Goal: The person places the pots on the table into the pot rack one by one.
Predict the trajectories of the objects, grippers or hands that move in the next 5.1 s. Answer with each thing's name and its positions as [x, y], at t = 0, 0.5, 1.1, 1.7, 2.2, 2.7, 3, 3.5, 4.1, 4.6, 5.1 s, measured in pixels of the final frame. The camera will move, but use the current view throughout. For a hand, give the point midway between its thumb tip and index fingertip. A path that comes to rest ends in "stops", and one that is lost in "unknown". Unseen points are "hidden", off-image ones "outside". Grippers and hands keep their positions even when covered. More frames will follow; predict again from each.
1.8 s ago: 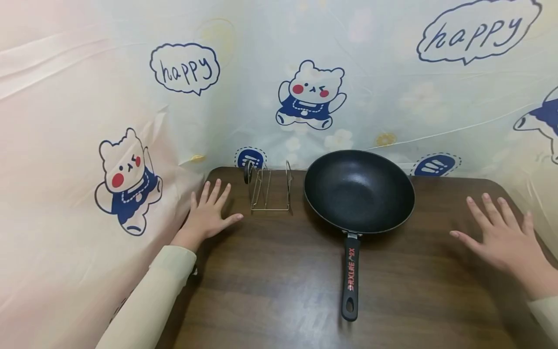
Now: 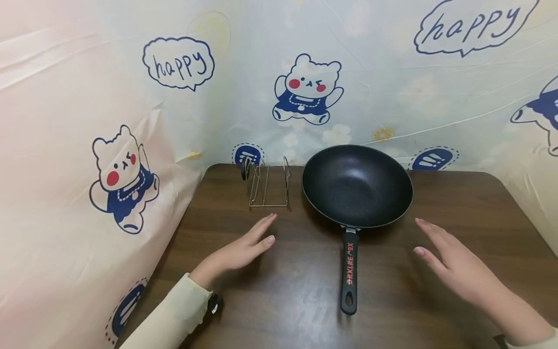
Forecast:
black wok with long handle: [357, 187] [357, 187] [357, 187] [357, 187] [357, 187] [357, 187] [358, 187] [356, 187] [356, 188] [356, 188] [356, 171]
left hand: [266, 226] [279, 237] [297, 251] [322, 270] [331, 278] [341, 282] [346, 285] [349, 283] [347, 285] stops
right hand: [409, 236] [397, 237] [378, 237] [362, 235] [351, 235] [342, 234] [339, 235] [335, 233] [333, 237] [333, 237] [330, 225]

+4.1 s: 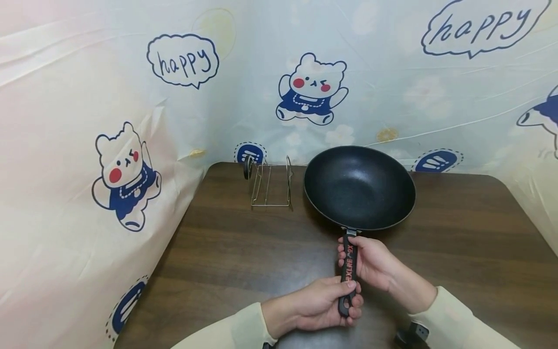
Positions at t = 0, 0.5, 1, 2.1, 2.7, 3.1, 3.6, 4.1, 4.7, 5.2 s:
black wok with long handle: [359, 189] [359, 190] [360, 172] [345, 138] [332, 128] [320, 119] [303, 111] [287, 107] [277, 120] [278, 132]
left hand: [350, 287] [350, 291] [347, 288] [331, 274] [318, 265] [312, 261] [299, 257] [286, 256] [284, 260] [288, 263]
right hand: [336, 238] [336, 238] [333, 227] [326, 207] [318, 204] [310, 202] [295, 199] [280, 199] [274, 205] [278, 210]

